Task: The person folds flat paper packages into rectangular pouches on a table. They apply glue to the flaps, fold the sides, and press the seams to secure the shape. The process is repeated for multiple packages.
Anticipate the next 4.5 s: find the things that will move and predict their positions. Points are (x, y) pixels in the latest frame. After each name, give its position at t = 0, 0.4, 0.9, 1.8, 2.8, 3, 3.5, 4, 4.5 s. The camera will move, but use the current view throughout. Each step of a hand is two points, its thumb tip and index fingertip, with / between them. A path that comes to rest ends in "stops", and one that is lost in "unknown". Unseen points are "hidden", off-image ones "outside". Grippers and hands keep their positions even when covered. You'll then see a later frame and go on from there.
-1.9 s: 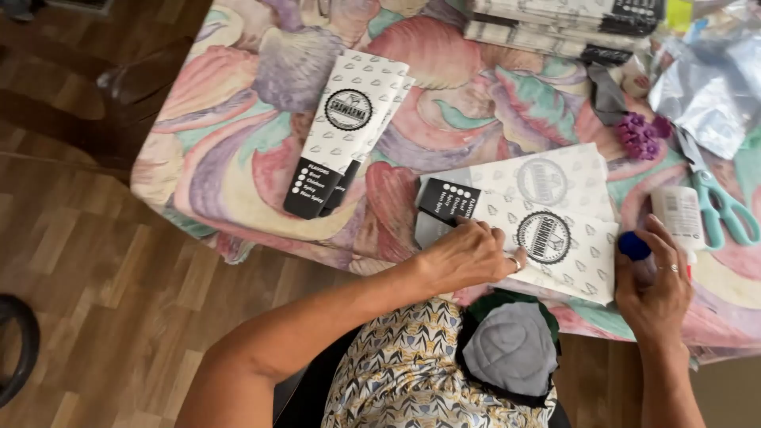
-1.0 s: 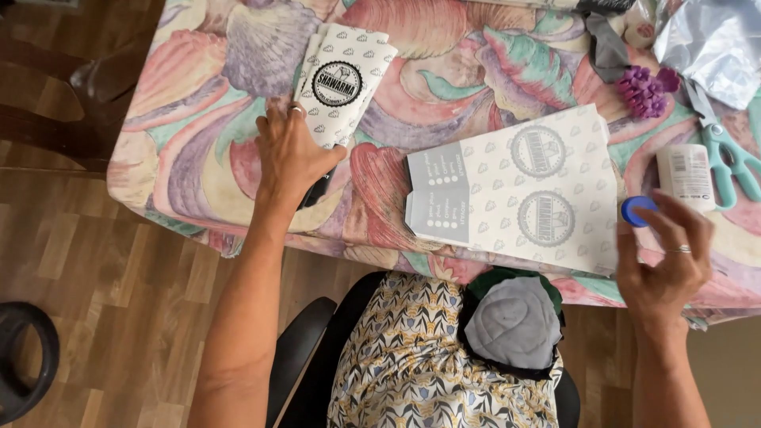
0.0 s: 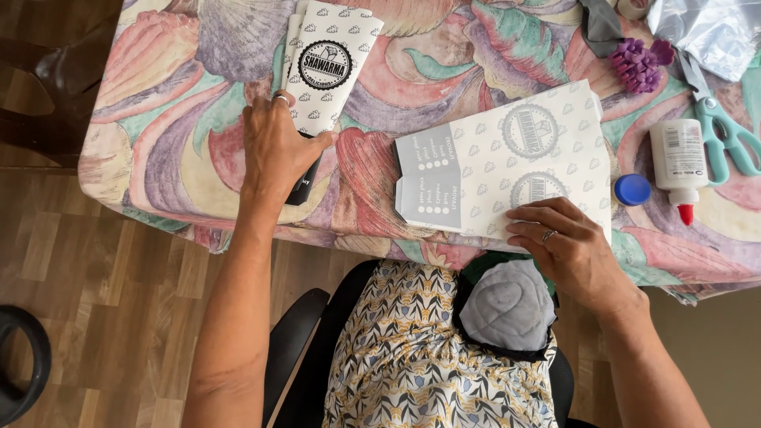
shawarma paper pouch: (509, 169) (510, 168) (510, 171) (517, 167) (518, 144) (515, 136) (508, 108) (522, 116) (547, 125)
left hand: (333, 138)/(290, 104) (414, 188)/(404, 169) (424, 218)/(423, 219) (436, 217)/(429, 217) (419, 210)/(412, 214) (418, 203)/(408, 210) (418, 202)/(409, 212) (416, 215)/(438, 214) (426, 245)/(444, 215)
right hand: (512, 238)/(511, 232) (514, 228)/(507, 229) (513, 226)/(510, 231) (478, 227)/(477, 221) (472, 217)/(474, 219) (471, 213)/(472, 215) (476, 216)/(475, 214) (478, 223)/(476, 216) (523, 223)/(524, 226)

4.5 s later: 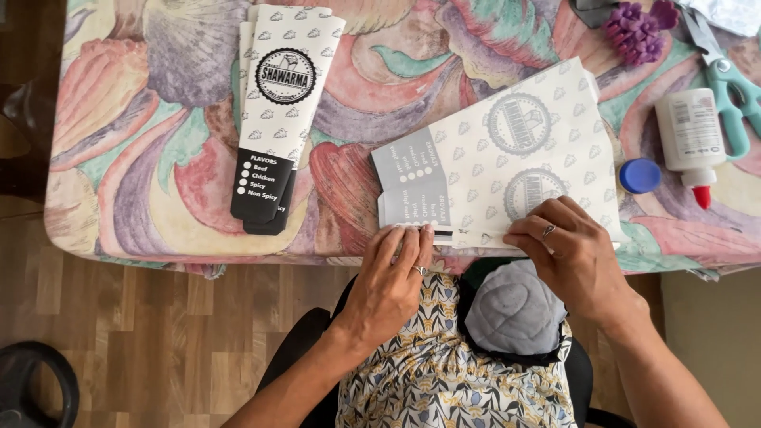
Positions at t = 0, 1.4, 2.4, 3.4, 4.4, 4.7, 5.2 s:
blue bottle cap: (640, 176) (640, 176) (640, 176) (642, 175) (614, 247) (598, 244) (532, 240)
left hand: (411, 262)/(426, 231) (445, 285)/(486, 235) (436, 245)/(517, 231) (438, 244)/(515, 228) (441, 251)/(513, 231) (437, 250)/(511, 229) (433, 260)/(448, 236)
right hand: (510, 233)/(513, 235) (512, 229)/(527, 228) (550, 238)/(574, 234) (622, 186)/(638, 172) (600, 260)/(606, 237) (593, 258)/(590, 237) (524, 259)/(521, 233)

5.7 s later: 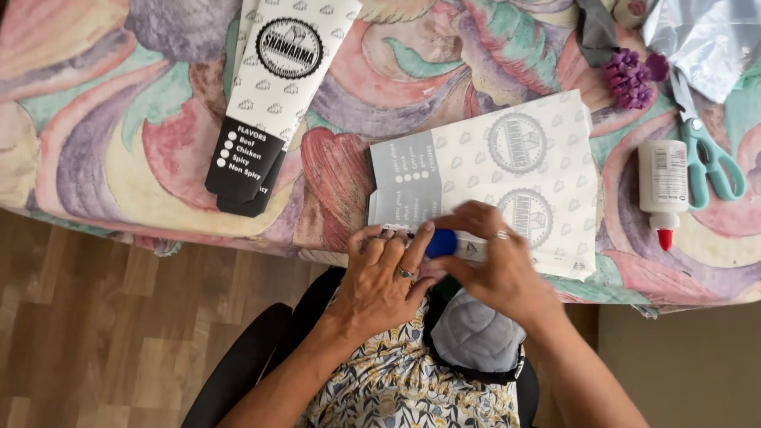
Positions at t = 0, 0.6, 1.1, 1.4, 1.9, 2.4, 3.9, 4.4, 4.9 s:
blue bottle cap: (440, 243) (451, 245) (460, 248) (344, 199) (333, 190) stops
left hand: (434, 273)/(435, 225) (482, 265)/(473, 246) (466, 261)/(464, 242) (350, 206)/(348, 186) (388, 236)/(377, 248) (416, 215)/(418, 219) (459, 261)/(437, 220) (459, 256)/(433, 221) (406, 203)/(404, 206)
right hand: (429, 255)/(451, 212) (486, 263)/(479, 252) (479, 259)/(478, 253) (473, 264)/(475, 250) (492, 258)/(482, 253) (483, 244)/(486, 244) (495, 101)/(496, 98) (467, 227)/(465, 233) (474, 225)/(471, 223)

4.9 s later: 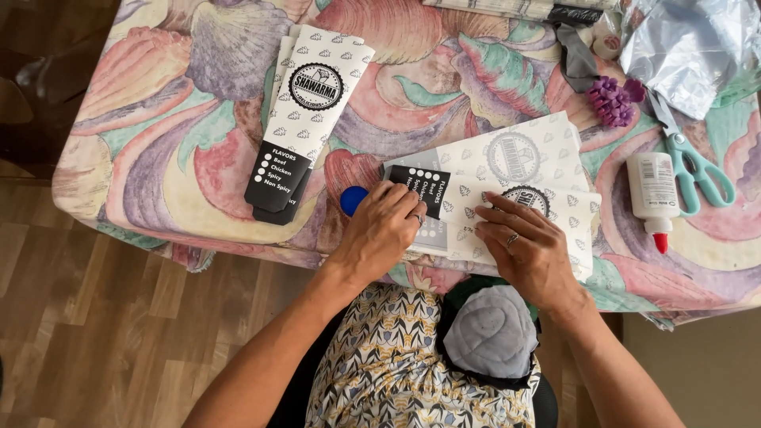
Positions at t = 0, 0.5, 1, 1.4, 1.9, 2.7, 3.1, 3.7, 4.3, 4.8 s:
shawarma paper pouch: (497, 206) (498, 206) (497, 207) (499, 206) (494, 207) (503, 210) (490, 211) (492, 211) (486, 219) (490, 212)
blue bottle cap: (353, 201) (353, 201) (353, 201) (353, 201) (353, 201) (350, 198) (458, 184) (514, 185) (396, 173) (561, 196)
left hand: (418, 212)/(416, 216) (409, 210)/(406, 218) (399, 203)/(418, 202) (421, 206)/(431, 203) (427, 210)/(458, 203) (469, 276)/(467, 245) (451, 276)/(487, 227) (439, 265)/(490, 224) (443, 260)/(484, 230) (435, 269)/(489, 227)
right hand: (478, 228)/(476, 227) (517, 246)/(509, 245) (542, 260)/(539, 253) (542, 248)/(545, 245) (552, 262)/(549, 253) (351, 217)/(344, 207) (454, 200)/(443, 178) (514, 208)/(502, 184) (402, 190)/(383, 176) (562, 215)/(551, 192)

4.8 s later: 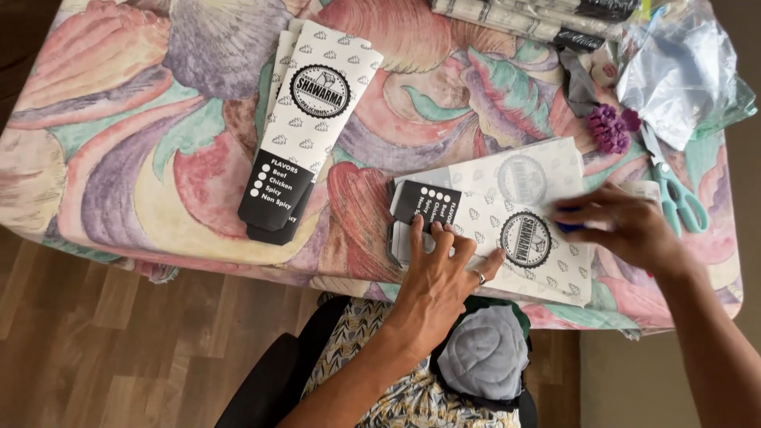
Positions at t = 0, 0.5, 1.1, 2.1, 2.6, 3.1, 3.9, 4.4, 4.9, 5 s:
shawarma paper pouch: (499, 233) (504, 236) (506, 235) (510, 234) (505, 235) (505, 233) (492, 232) (516, 234) (314, 119) (313, 121)
blue bottle cap: (568, 220) (473, 201) (623, 281) (640, 271) (634, 247) hidden hidden (618, 244) (616, 237) (616, 237)
left hand: (440, 289)/(499, 249) (459, 303)/(496, 254) (470, 304)/(498, 252) (496, 291)/(498, 255) (467, 290)/(510, 263) (473, 291)/(512, 262) (474, 293)/(504, 266) (485, 232)/(562, 248) (337, 132)/(288, 106) (333, 160)/(286, 110)
right hand: (569, 239)/(560, 217) (470, 222)/(455, 203) (606, 291)/(609, 270) (565, 296)/(567, 297) (615, 250)/(620, 227) (550, 227)/(535, 208) (492, 210)/(477, 197) (611, 253)/(618, 232) (624, 248)/(635, 240) (599, 266)/(610, 250)

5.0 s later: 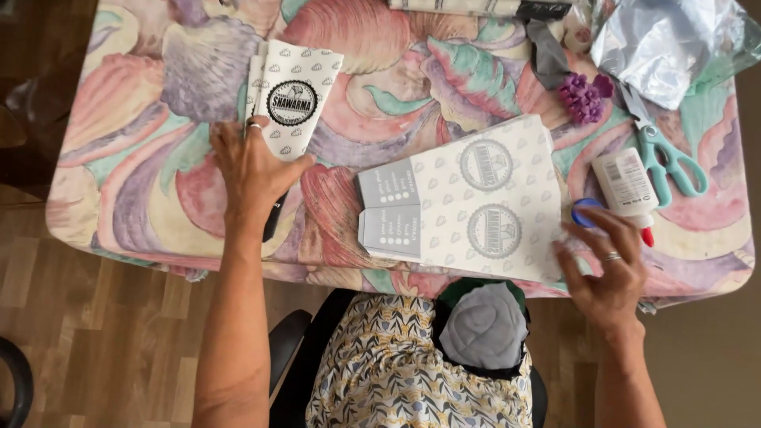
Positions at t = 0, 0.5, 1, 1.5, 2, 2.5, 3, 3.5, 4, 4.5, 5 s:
shawarma paper pouch: (468, 201) (468, 201) (466, 198) (465, 194) (463, 192) (461, 193) (463, 191) (463, 190) (464, 188) (467, 184) (468, 179)
left hand: (310, 161)/(264, 122) (348, 193)/(317, 142) (375, 256)/(371, 209) (380, 255)/(370, 209) (387, 258)/(372, 227) (386, 256)/(373, 226) (395, 257)/(372, 231) (388, 247)/(385, 244) (382, 245)/(380, 245) (379, 237)/(376, 240) (381, 237)/(375, 243)
right hand: (560, 240)/(567, 224) (494, 279)/(500, 247) (533, 281)/(554, 236) (531, 278)/(554, 231) (470, 264)/(468, 256) (474, 261)/(473, 256) (472, 256)/(468, 254) (470, 252)/(471, 255) (434, 249)/(428, 258) (431, 244)/(430, 251) (433, 240)/(433, 246)

